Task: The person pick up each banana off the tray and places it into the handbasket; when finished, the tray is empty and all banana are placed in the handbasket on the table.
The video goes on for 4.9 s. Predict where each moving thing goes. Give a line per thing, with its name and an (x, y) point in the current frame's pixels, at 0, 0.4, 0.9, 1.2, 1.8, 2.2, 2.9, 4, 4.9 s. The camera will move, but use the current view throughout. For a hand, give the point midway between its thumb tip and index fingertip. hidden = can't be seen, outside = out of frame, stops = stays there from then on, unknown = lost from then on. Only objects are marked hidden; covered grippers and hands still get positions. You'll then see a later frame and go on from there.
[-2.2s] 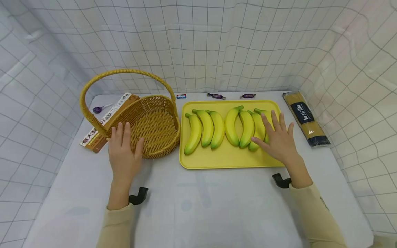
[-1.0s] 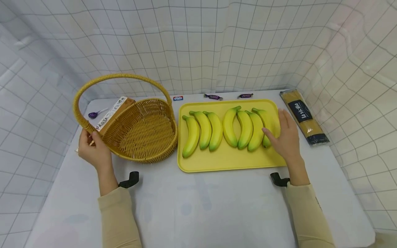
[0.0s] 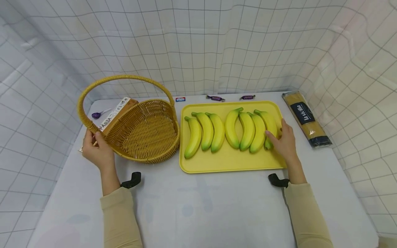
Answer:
yellow banana with green tips: (271, 126) (271, 126) (271, 127) (271, 127) (272, 124) (269, 122) (226, 124) (145, 125) (143, 137)
right hand: (269, 125) (268, 127) (267, 127) (268, 128) (271, 127) (266, 125) (225, 126) (145, 125) (138, 136)

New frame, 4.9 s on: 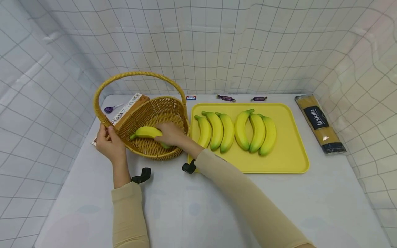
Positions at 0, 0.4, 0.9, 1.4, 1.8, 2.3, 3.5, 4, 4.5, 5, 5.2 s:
right hand: (148, 132) (149, 135) (150, 135) (149, 133) (149, 125) (171, 127) (264, 117) (271, 117) (270, 121) (268, 125) (268, 125)

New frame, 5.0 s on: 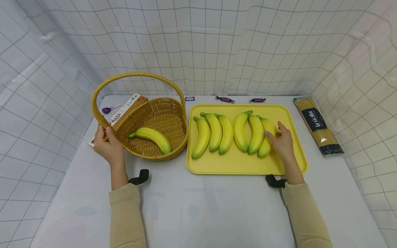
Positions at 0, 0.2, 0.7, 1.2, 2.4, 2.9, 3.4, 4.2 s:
yellow banana with green tips: (269, 134) (269, 134) (269, 134) (269, 134) (253, 128) (202, 125) (163, 120) (159, 122)
right hand: (267, 126) (266, 126) (265, 127) (265, 128) (247, 122) (193, 118) (154, 115) (151, 118)

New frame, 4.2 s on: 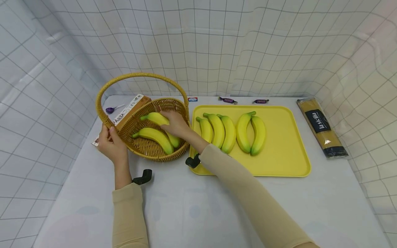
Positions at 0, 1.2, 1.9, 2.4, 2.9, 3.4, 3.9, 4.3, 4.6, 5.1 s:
yellow banana with green tips: (163, 122) (164, 128) stops
right hand: (154, 118) (156, 124) (152, 122) (167, 132) (210, 126) (247, 119) (258, 122) (258, 125) (257, 126) (255, 128)

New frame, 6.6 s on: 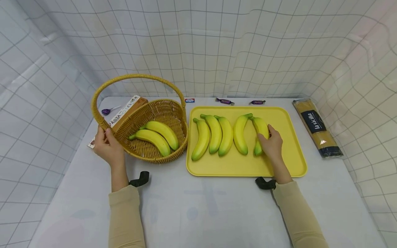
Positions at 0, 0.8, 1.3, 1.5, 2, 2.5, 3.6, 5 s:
yellow banana with green tips: (262, 132) (256, 126) (233, 130) (219, 130) (184, 124) (162, 116) (165, 118) (166, 120)
right hand: (259, 129) (252, 122) (227, 127) (213, 127) (178, 119) (157, 114) (161, 116) (157, 117)

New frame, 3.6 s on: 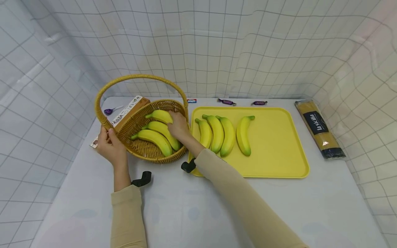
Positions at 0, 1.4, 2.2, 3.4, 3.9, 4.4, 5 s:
yellow banana with green tips: (167, 118) (168, 120) (174, 123) stops
right hand: (163, 116) (159, 117) (187, 134) (244, 124) (244, 127) (241, 131) (238, 132)

